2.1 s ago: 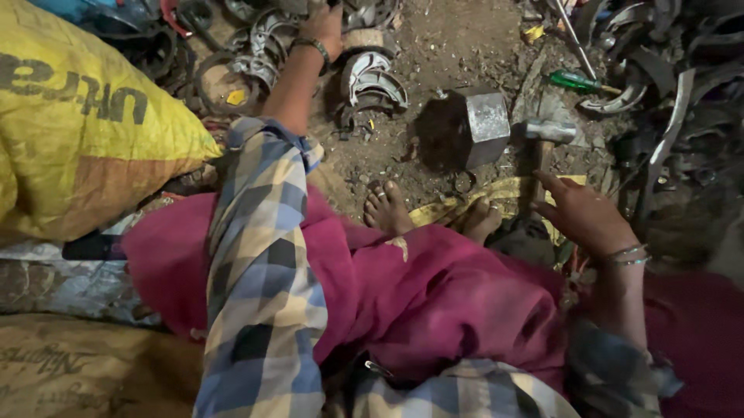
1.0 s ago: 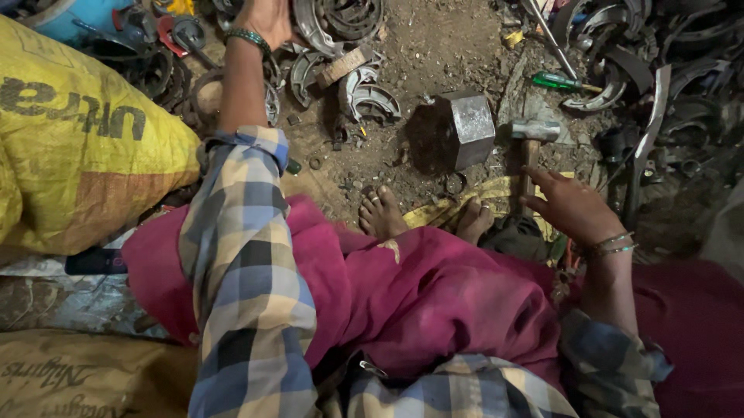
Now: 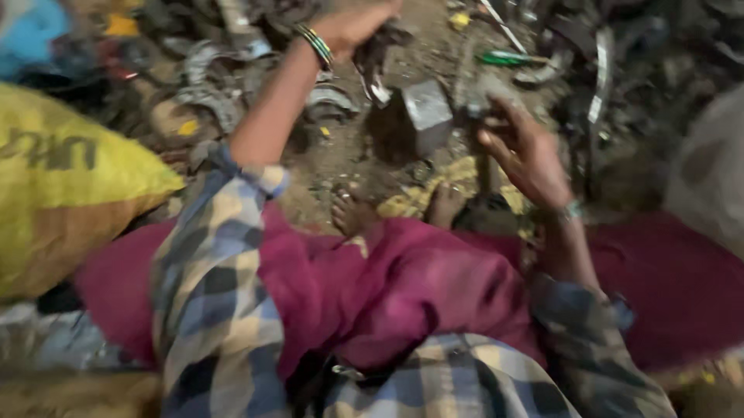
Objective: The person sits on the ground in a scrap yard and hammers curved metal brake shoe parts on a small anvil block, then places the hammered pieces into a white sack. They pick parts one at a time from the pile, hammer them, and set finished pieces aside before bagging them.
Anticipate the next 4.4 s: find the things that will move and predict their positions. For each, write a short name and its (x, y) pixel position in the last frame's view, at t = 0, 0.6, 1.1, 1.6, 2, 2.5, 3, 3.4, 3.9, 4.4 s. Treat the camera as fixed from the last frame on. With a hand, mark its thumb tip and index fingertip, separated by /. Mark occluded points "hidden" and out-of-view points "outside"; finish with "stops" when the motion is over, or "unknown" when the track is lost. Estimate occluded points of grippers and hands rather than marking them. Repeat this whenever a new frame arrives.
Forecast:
black rag: (486, 217) (486, 217) (466, 221) (427, 159) (392, 121) (413, 138) (399, 132) (379, 119) (427, 118) (432, 146)
curved metal brake shoe: (372, 64) (604, 118) (575, 112) (568, 110) (464, 119) (450, 123) (445, 120) (442, 124) (463, 114) (445, 126)
left hand: (397, 4)/(388, 38) (439, 209)/(477, 191) (458, 234)/(468, 227) (382, 144)/(412, 129) (345, 100)/(380, 84) (383, 124)/(406, 95) (379, 108)/(391, 83) (363, 98)/(361, 69) (403, 109)/(390, 57) (409, 168)/(422, 94)
right hand: (484, 138)/(496, 97) (588, 117)/(622, 98) (564, 106)/(595, 91) (558, 114)/(580, 99) (475, 130)/(475, 107) (439, 138)/(446, 112) (433, 130)/(436, 108) (434, 139)/(439, 111) (448, 124)/(457, 100) (436, 138)/(438, 114)

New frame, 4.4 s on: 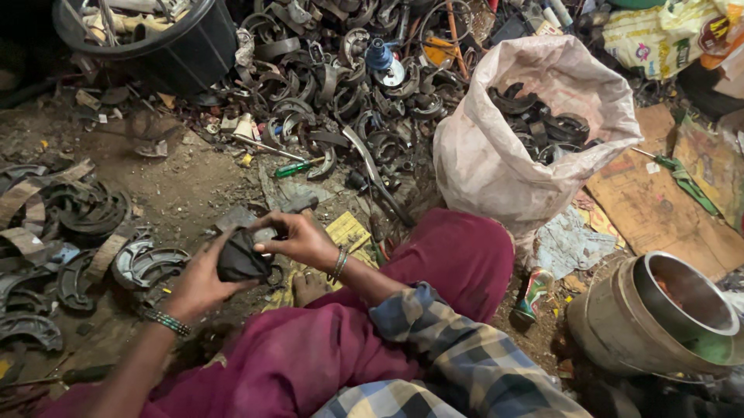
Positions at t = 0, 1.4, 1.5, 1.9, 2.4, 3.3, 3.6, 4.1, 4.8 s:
wooden-handled hammer: (315, 234) (315, 234) (315, 234) (315, 234) (315, 234) (315, 234) (309, 230) (310, 225) (279, 203)
black rag: (241, 258) (243, 254) (245, 254) (230, 253) (223, 276) (228, 274) (237, 262) (233, 264) (240, 256)
curved metal brake shoe: (263, 237) (271, 230) (268, 239) (241, 240) (228, 248) (226, 247) (233, 241) (234, 240) (239, 238)
left hand: (256, 284)/(233, 224) (257, 280)/(229, 222) (259, 281)/(236, 230) (239, 267)/(222, 252) (239, 263)/(217, 255) (234, 259)/(214, 254) (241, 255)/(216, 248) stops
right hand: (256, 249)/(250, 232) (271, 238)/(262, 221) (270, 244)/(260, 227) (277, 238)/(269, 209) (309, 219)/(309, 202) (310, 244)/(309, 225) (308, 235)/(314, 224) (310, 246)/(327, 228) (288, 212)/(300, 220)

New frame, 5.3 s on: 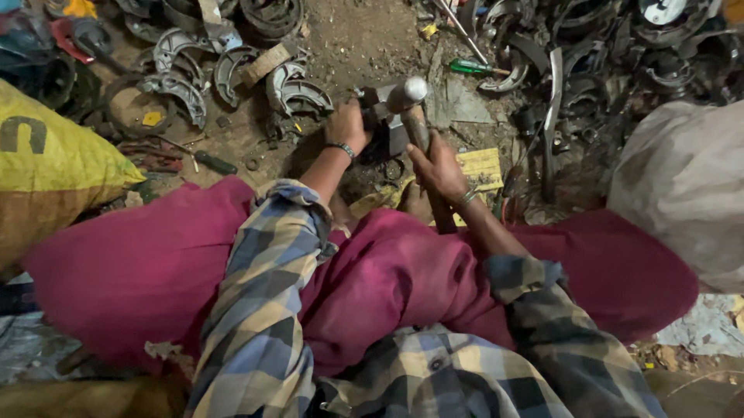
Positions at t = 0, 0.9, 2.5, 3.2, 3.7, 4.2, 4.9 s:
wooden-handled hammer: (416, 128) (481, 88) (430, 101) (446, 90) (611, 13) outside (480, 67)
right hand: (410, 148)/(422, 141) (452, 111)/(462, 98) (430, 108)/(442, 92) (432, 105)/(452, 104) (561, 28)/(574, 11) outside (461, 85)/(472, 81)

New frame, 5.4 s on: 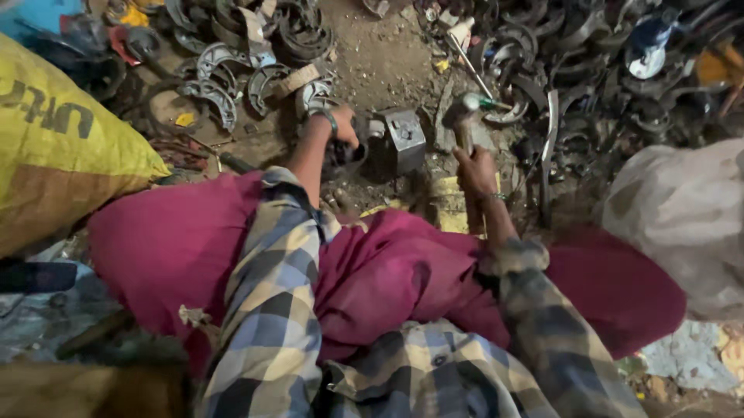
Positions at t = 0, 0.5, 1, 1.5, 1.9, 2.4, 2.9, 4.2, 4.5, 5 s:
wooden-handled hammer: (465, 139) (490, 173) stops
black rag: (344, 153) (333, 159) (325, 163) (335, 157) (326, 135) (321, 130) (344, 174) (354, 182) stops
curved metal brake shoe: (371, 129) (357, 146) (352, 141) (367, 142) (362, 127) (347, 125) hidden (337, 108) (333, 109) (330, 112)
brake lining piece: hidden hidden hidden hidden (412, 122) outside hidden hidden hidden hidden
left hand: (356, 149)/(348, 130) (336, 167)/(326, 158) (336, 160)/(344, 150) (341, 155)/(348, 149) (317, 139)/(322, 130) (311, 141)/(313, 131) (347, 180)/(348, 170) (357, 133)/(350, 124) (351, 134)/(343, 125) (263, 82)/(251, 76)
right hand: (452, 144)/(456, 157) (428, 131)/(429, 123) (382, 124)/(383, 117) (381, 119)/(371, 129) (402, 122)/(410, 103) outside (435, 136)/(435, 123) outside (456, 201)/(441, 171) (472, 200)/(468, 170)

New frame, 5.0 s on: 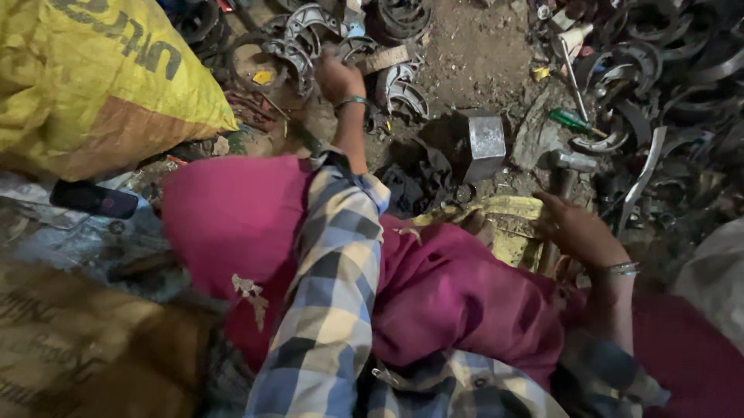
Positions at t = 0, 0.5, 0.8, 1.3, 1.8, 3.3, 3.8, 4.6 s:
black rag: (416, 183) (416, 183) (416, 183) (416, 183) (416, 183) (407, 175) (399, 183) (511, 170)
curved metal brake shoe: (351, 48) (351, 48) (351, 48) (351, 48) (346, 36) (595, 177) (560, 174) (545, 178)
left hand: (345, 55)/(335, 46) (355, 79)/(326, 70) (348, 68)/(337, 72) (352, 70)/(340, 70) (348, 30)/(335, 24) (399, 192)/(430, 187) (414, 154)/(428, 158) (481, 144)/(512, 129)
right hand: (535, 227)/(538, 194) (528, 229)/(532, 196) (528, 229)/(531, 195) (523, 225)/(529, 194) (523, 222)/(529, 193) (566, 163)/(581, 167) (549, 169)/(562, 155) (544, 172)/(552, 170)

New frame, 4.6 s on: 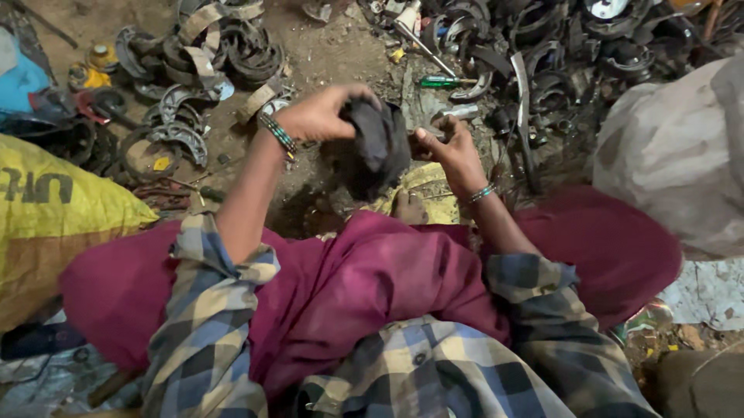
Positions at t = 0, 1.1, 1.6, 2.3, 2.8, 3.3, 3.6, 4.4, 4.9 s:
wooden-handled hammer: (460, 137) (460, 137) (460, 137) (464, 141) (468, 132) (411, 117) (388, 142) (376, 148) (377, 148)
black rag: (372, 145) (288, 177) (339, 170) (342, 169) (348, 169) (351, 159) (350, 160) (346, 175) (346, 178)
curved metal brake shoe: (428, 137) (323, 147) (348, 134) (349, 134) (349, 136) (350, 134) (353, 135) hidden hidden
left hand: (356, 135)/(375, 111) (312, 167)/(302, 145) (352, 157)/(331, 128) (350, 158)/(334, 132) (349, 157)/(333, 130) (352, 155)/(335, 129) (351, 153)/(336, 130) (346, 162)/(329, 135) (345, 163)/(329, 140)
right hand: (422, 133)/(432, 128) (431, 147)/(439, 131) (432, 157)/(445, 139) (450, 154)/(476, 145) (457, 136)/(480, 125) (403, 136)/(411, 134) (384, 160)/(403, 146) (373, 170)/(393, 156) (376, 172)/(394, 159)

